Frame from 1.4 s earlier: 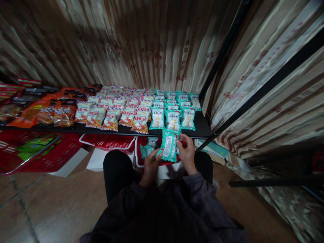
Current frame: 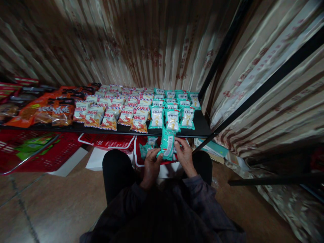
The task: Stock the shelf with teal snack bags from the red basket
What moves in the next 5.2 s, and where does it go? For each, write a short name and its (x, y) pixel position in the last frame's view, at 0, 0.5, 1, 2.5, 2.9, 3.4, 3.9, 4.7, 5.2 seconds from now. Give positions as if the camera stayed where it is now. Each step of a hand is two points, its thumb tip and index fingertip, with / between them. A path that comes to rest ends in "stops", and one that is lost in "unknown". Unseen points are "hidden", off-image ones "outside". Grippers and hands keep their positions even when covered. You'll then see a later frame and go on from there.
teal snack bag: (168, 144) (170, 147) (169, 146) (168, 152) (167, 151) (165, 153) (167, 153) (168, 152) (162, 143)
right hand: (176, 142)/(173, 139) (179, 141)/(180, 135) (178, 141)/(177, 136) (173, 142)/(177, 137) (170, 143)/(175, 134) (175, 139)/(173, 141) (176, 137)/(174, 141) (175, 136)/(174, 141) (174, 141)/(170, 143)

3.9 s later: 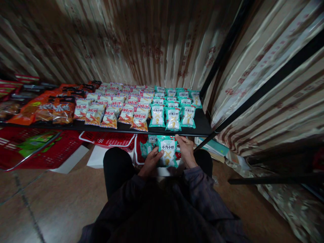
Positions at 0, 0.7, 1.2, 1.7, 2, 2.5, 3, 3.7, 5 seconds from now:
teal snack bag: (168, 151) (168, 151) (163, 141) (164, 138) (164, 136) (166, 135) (170, 135) (174, 137) (180, 132)
left hand: (164, 151)/(165, 147) (166, 147)/(167, 147) (160, 137)/(160, 139) (160, 133)/(161, 135) (162, 134)/(163, 135) (167, 137)/(165, 136) (170, 138)/(169, 134) (174, 137)/(174, 136) (180, 132)/(180, 133)
right hand: (176, 135)/(174, 139) (175, 134)/(174, 140) (174, 140)/(170, 141) (171, 145)/(170, 141) (172, 145)/(171, 139) (173, 144)/(172, 138) (176, 141)/(174, 138) (179, 140)/(176, 138) (185, 137)/(184, 134)

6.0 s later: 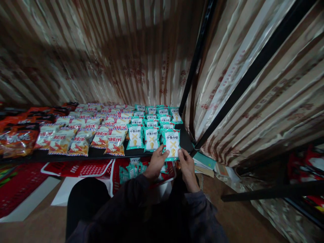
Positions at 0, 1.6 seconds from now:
teal snack bag: (172, 144) (185, 122)
left hand: (173, 149)/(171, 143) (183, 128)/(179, 125)
right hand: (179, 150)/(177, 148) (189, 128)/(192, 122)

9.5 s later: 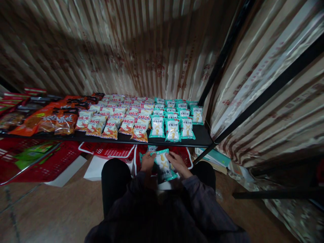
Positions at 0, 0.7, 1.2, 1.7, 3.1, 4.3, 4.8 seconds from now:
teal snack bag: (165, 165) (170, 160) (173, 157) (173, 158) (168, 157) (171, 155) (173, 159)
right hand: (165, 154)/(164, 155) (175, 149)/(173, 150) (178, 147)/(177, 147) (179, 146)/(178, 148) (181, 156)/(179, 154) (182, 158)/(180, 159) (185, 155)/(182, 153)

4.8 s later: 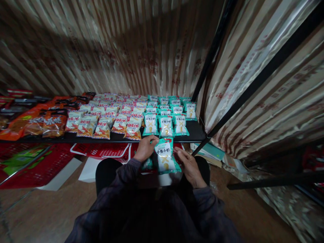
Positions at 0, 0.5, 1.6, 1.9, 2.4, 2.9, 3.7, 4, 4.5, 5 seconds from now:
teal snack bag: (166, 156) (171, 156) (167, 148) (168, 147) (170, 145) (165, 147) (169, 157) (170, 158) (171, 156) (165, 150)
left hand: (158, 140)/(159, 143) (165, 140)/(163, 140) (168, 150)/(167, 150) (168, 149)/(166, 148) (169, 153)/(168, 144) (165, 148)/(163, 141) (168, 158)/(169, 151) (169, 158)/(170, 151) (169, 157)/(169, 151) (165, 150)/(164, 146)
right hand: (177, 151)/(175, 149) (178, 144)/(177, 145) (174, 151)/(171, 146) (173, 149)/(172, 145) (174, 149)/(176, 142) (166, 156)/(165, 146) (176, 142)/(175, 144) (176, 142)/(177, 143) (177, 139)/(177, 142) (172, 155)/(172, 149)

